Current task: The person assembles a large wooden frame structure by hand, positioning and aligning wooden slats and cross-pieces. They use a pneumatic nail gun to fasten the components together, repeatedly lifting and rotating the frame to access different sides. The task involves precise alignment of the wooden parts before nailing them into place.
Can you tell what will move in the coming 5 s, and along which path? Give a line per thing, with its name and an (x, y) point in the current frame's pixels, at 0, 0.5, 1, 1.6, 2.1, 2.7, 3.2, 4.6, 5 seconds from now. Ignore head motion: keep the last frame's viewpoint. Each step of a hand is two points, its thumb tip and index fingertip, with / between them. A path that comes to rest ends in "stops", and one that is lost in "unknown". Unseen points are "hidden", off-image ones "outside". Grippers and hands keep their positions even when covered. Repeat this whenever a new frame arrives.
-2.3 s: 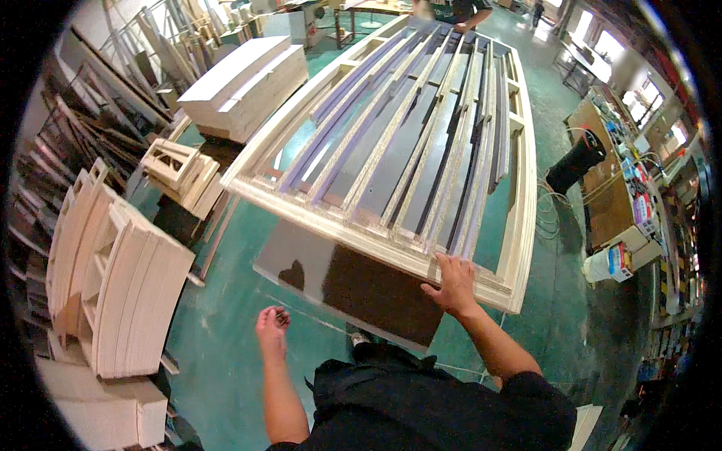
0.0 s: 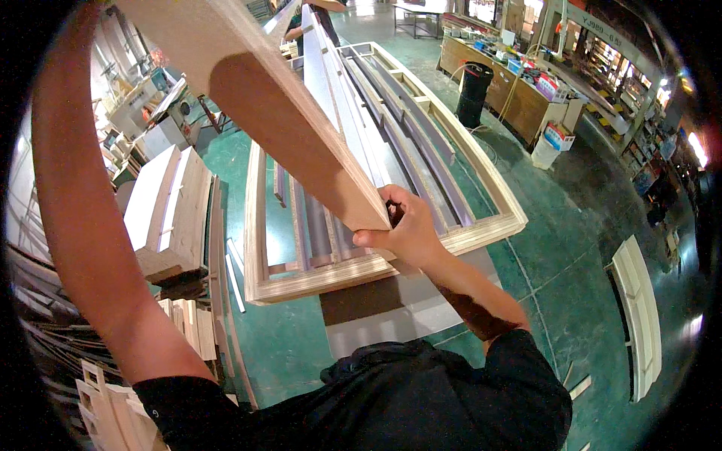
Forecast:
large slatted wooden frame: (310, 85) (355, 97) (354, 78) (392, 103) (434, 94) (430, 113) (381, 129) (355, 177) (349, 173)
right hand: (347, 243)/(363, 209) (370, 251)/(379, 221) unknown

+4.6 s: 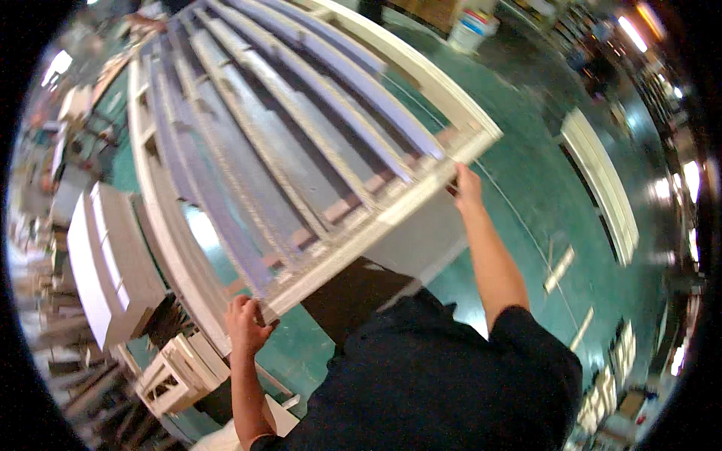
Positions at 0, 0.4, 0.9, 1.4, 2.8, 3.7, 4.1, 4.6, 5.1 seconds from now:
large slatted wooden frame: (282, 147) (272, 144) (283, 126) (279, 115) (280, 116) (321, 151) (313, 178) (298, 212) (330, 215)
left hand: (273, 322)/(258, 303) (273, 323)/(254, 299) (270, 320)/(254, 303) (268, 318)/(253, 304) (267, 316)/(249, 298) (257, 292)/(243, 296) (263, 293)/(249, 294) (226, 332)/(231, 321) (359, 260)/(391, 259)
right hand: (460, 165)/(458, 165) (475, 168)/(462, 137) (473, 163)/(457, 141) (470, 160)/(457, 140) (464, 161)/(454, 141) (444, 130)/(443, 120) (443, 133)/(445, 131) (444, 156)/(443, 153) (426, 291)/(423, 286)

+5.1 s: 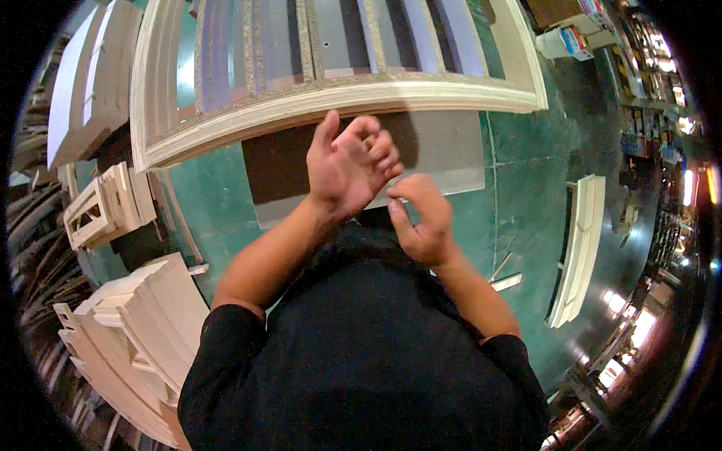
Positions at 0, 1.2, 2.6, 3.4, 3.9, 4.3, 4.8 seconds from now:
large slatted wooden frame: (333, 39) (333, 39) outside outside outside outside outside
left hand: (335, 114)/(377, 133) (547, 207)/(543, 212) (499, 96)/(497, 87) (489, 90)/(457, 67) (477, 82)/(455, 69) (483, 78)/(468, 63) (478, 74)/(459, 58)
right hand: (396, 202)/(395, 194) (542, 188)/(542, 181) (516, 133)/(512, 128) (539, 184)/(539, 186) (573, 195)/(573, 197) stops

